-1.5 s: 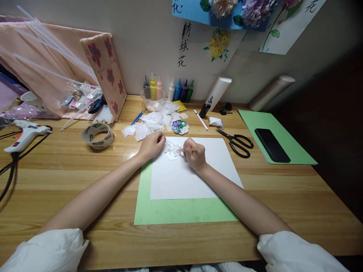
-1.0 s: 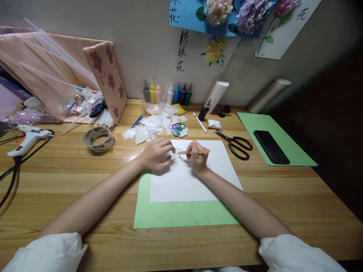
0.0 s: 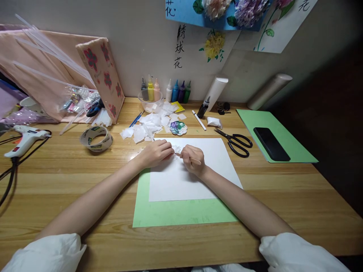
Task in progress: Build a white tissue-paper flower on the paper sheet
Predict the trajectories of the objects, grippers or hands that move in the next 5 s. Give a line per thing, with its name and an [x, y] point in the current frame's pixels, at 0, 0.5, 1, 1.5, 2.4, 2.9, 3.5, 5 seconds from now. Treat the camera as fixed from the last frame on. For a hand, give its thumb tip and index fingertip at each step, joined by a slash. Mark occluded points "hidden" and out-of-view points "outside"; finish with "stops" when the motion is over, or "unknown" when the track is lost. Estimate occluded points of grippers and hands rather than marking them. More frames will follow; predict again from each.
wooden craft stick tool: [190, 159] [193, 159] [184, 155] [182, 151] [198, 141] [197, 141] [197, 141] [184, 155]
white tissue paper piece: hidden hidden hidden hidden hidden [144, 128] [138, 126] [171, 149]
left hand: [172, 154]/[171, 153] [172, 154]/[171, 153] [172, 153]/[171, 153] [172, 151]/[171, 152] [148, 138]/[152, 130] [146, 126]/[146, 126] [136, 125]/[139, 120] [164, 155]/[173, 148]
right hand: [183, 152]/[182, 160] [190, 152]/[186, 161] [182, 149]/[182, 157] [182, 143]/[181, 152] [202, 130]/[195, 140] [201, 131]/[193, 142] [200, 131]/[192, 143] [180, 149]/[177, 157]

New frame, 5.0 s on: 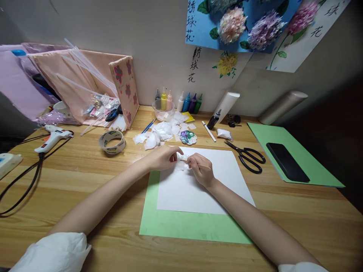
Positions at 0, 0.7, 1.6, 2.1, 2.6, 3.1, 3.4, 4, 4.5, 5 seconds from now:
wooden craft stick tool: [195, 164] [192, 168] [191, 162] [187, 160] [197, 163] [197, 164] [200, 164] [195, 171] [190, 169] [188, 162]
white tissue paper piece: hidden hidden hidden hidden [156, 138] [152, 135] [175, 153] [177, 163] [177, 161] [176, 159]
left hand: [175, 162]/[183, 156] [175, 159]/[181, 154] [170, 147]/[174, 148] [171, 146]/[174, 149] [157, 136]/[151, 132] [152, 131]/[146, 125] [171, 150]/[168, 142] [170, 158]/[172, 154] [173, 157]/[175, 153] [170, 148]/[169, 153]
right hand: [191, 158]/[187, 166] [187, 163]/[183, 170] [189, 155]/[187, 165] [187, 155]/[186, 164] [195, 156]/[190, 165] [194, 158]/[189, 167] [199, 157]/[192, 166] [191, 167]/[186, 173] [184, 165]/[182, 170] [184, 158]/[186, 167]

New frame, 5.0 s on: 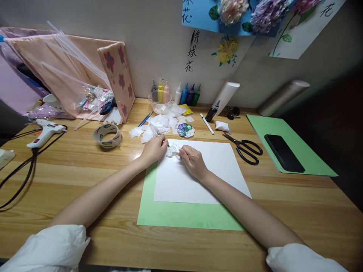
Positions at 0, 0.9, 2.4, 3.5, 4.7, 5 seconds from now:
wooden craft stick tool: [185, 155] [183, 154] [195, 160] [196, 157] [185, 156] [184, 156]
white tissue paper piece: hidden hidden hidden [144, 135] [167, 161] [172, 158]
left hand: [167, 141]/[166, 147] [167, 141]/[166, 146] [162, 136]/[161, 140] [141, 131]/[143, 132] [167, 158]/[167, 159] [169, 153]/[169, 154]
right hand: [181, 151]/[182, 160] [181, 149]/[182, 159] [192, 151]/[187, 162] [194, 149]/[188, 160] [181, 152]/[180, 159] [182, 150]/[180, 158]

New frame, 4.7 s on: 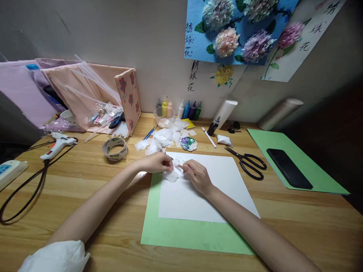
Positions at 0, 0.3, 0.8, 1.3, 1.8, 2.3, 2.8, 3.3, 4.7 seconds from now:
wooden craft stick tool: [189, 170] [189, 170] [190, 177] [189, 174] [189, 171] [187, 171] [184, 169] [184, 169] [206, 116]
white tissue paper piece: [172, 175] [177, 171] [178, 169] [178, 168] [177, 165] [177, 165] [177, 166] [177, 164] hidden
left hand: [172, 171]/[172, 172] [174, 166]/[174, 167] [174, 163]/[174, 164] [174, 163]/[174, 164] [175, 163]/[173, 163] [175, 163]/[173, 163] [176, 164]/[174, 163] [176, 163]/[174, 163] [171, 152]/[171, 158]
right hand: [185, 166]/[185, 173] [187, 164]/[185, 172] [186, 172]/[183, 178] [185, 171]/[182, 176] [183, 166]/[183, 174] [185, 168]/[184, 175] [183, 167]/[182, 174] [183, 165]/[182, 173] [201, 110]/[189, 119]

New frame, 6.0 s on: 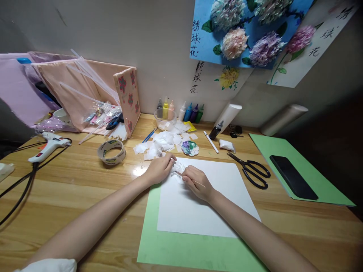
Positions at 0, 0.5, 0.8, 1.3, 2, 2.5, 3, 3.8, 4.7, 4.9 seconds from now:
wooden craft stick tool: [190, 179] [190, 178] [189, 176] [188, 174] [184, 174] [203, 174] [204, 174] [204, 175] [206, 188] [202, 192]
white tissue paper piece: hidden hidden hidden hidden hidden hidden hidden [174, 136] [185, 180] [183, 180]
left hand: [173, 159]/[176, 161] [173, 160]/[176, 161] [173, 160]/[176, 161] [173, 159]/[176, 161] [173, 159]/[176, 162] [162, 148]/[160, 138] [180, 145]/[176, 141] [179, 134]/[177, 135] [180, 176]/[179, 176] [179, 174]/[178, 175]
right hand: [185, 176]/[184, 183] [185, 173]/[184, 181] [187, 171]/[186, 180] [185, 171]/[186, 180] [183, 172]/[184, 181] [201, 169]/[197, 180] [202, 166]/[197, 178] [202, 167]/[197, 178] [205, 183]/[199, 191] [200, 189]/[195, 195]

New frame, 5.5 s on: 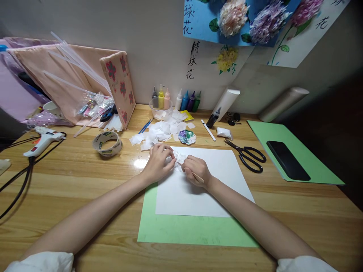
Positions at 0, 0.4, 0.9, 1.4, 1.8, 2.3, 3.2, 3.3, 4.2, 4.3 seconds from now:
wooden craft stick tool: [191, 172] [184, 162] [202, 167] [195, 173] [192, 171] [187, 158] [203, 148] [202, 148] [204, 148] [205, 149]
white tissue paper piece: hidden hidden hidden hidden hidden hidden [156, 144] [155, 143] [183, 170] [187, 178]
left hand: [175, 160]/[174, 158] [169, 152]/[170, 155] [167, 152]/[169, 152] [167, 152]/[169, 152] [168, 152]/[169, 153] [167, 152]/[169, 152] [155, 145]/[156, 138] [152, 141]/[152, 138] [183, 177]/[182, 176] [186, 182]/[184, 181]
right hand: [185, 168]/[184, 175] [186, 158]/[185, 168] [199, 159]/[194, 171] [189, 168]/[188, 177] [186, 165]/[185, 173] [185, 152]/[186, 163] [204, 140]/[198, 147] [204, 140]/[198, 147] [206, 140]/[199, 148] [209, 140]/[201, 149]

